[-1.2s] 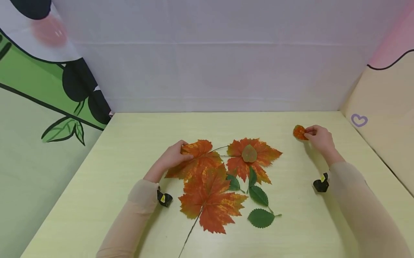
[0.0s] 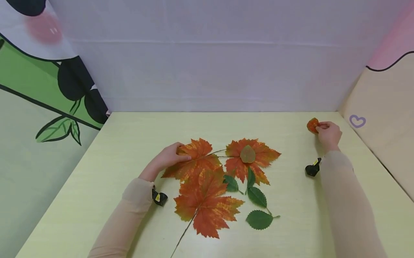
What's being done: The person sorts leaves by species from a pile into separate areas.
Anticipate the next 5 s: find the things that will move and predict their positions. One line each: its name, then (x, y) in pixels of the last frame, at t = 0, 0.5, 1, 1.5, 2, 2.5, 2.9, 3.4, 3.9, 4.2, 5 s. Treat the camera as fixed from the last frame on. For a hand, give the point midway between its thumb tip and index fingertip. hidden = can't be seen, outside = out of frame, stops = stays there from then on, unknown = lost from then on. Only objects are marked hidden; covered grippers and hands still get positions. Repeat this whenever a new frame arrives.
small orange leaf: (248, 154) (248, 154) (248, 154) (248, 154) (248, 154) (246, 153) (247, 154) (253, 146) (264, 139) (272, 134) (292, 128)
left hand: (183, 152) (182, 151) (175, 151) (173, 159) stops

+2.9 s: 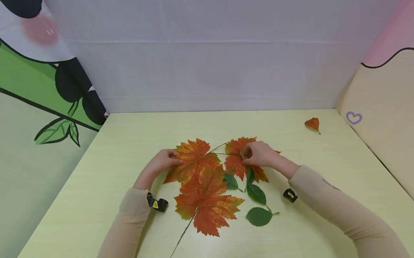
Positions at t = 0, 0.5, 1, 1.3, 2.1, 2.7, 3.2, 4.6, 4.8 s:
small orange leaf: (246, 152) (252, 144) (262, 137) (270, 132) (290, 125) (301, 124) stops
right hand: (237, 159) (248, 148) (262, 137) (270, 133) (289, 127) (299, 125) (302, 126) (265, 138) (258, 143)

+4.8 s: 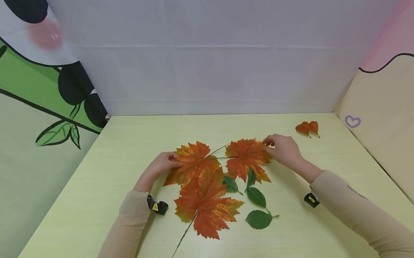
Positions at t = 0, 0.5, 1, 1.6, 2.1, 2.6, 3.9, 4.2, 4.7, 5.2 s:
small orange leaf: hidden hidden hidden hidden (228, 169) (233, 159) (272, 132) (277, 119) (284, 116) (288, 117)
large orange maple leaf: (193, 163) (194, 162) (194, 163) (194, 162) (194, 163) (194, 163) (194, 163) (199, 156) stops
left hand: (175, 163) (175, 163) (175, 163) (175, 163) (175, 163) (175, 163) (175, 163) (180, 157) stops
right hand: (257, 146) (236, 162) (225, 174) (224, 178) (226, 174) (234, 162) (267, 130) (272, 119) (281, 116) (285, 120)

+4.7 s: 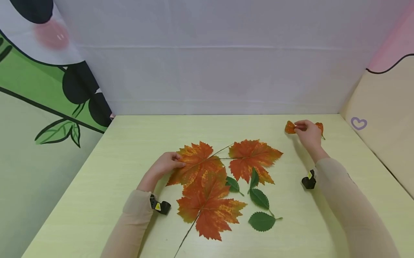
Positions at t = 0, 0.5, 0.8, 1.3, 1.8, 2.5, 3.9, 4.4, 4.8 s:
small orange leaf: (290, 128) (295, 129) (296, 129) stops
green leaf: (259, 199) (259, 199) (259, 199) (259, 199) (259, 199) (259, 199) (268, 191) (285, 175) (300, 161)
right hand: (288, 126) (293, 131) (296, 133) (298, 135) (290, 138) (270, 161) (265, 189) (282, 173) (299, 161)

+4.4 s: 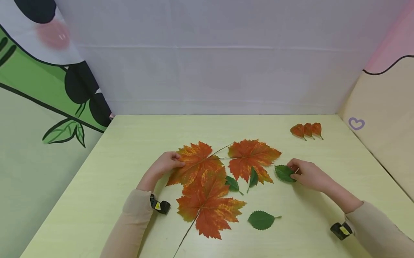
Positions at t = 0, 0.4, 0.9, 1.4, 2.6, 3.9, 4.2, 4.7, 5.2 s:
green leaf: (285, 173) (300, 160) (313, 149) (325, 146) stops
green leaf: (261, 220) (261, 220) (261, 220) (261, 220) (261, 220) (261, 220) (260, 219) (262, 212) (265, 201)
right hand: (282, 172) (299, 160) (312, 151) (324, 148) (302, 154) (254, 223) (253, 221) (254, 211) (257, 202)

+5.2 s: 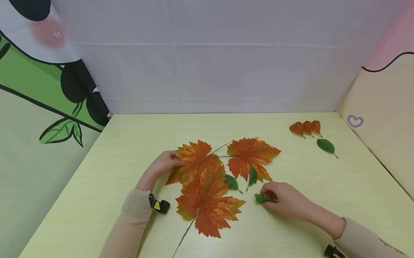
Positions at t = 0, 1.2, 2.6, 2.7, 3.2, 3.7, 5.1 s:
green leaf: (264, 199) (274, 186) (296, 154) (298, 152) (308, 148) (316, 145) (316, 146)
right hand: (256, 200) (270, 189) (295, 157) (297, 157) (308, 150) (313, 149) (261, 164)

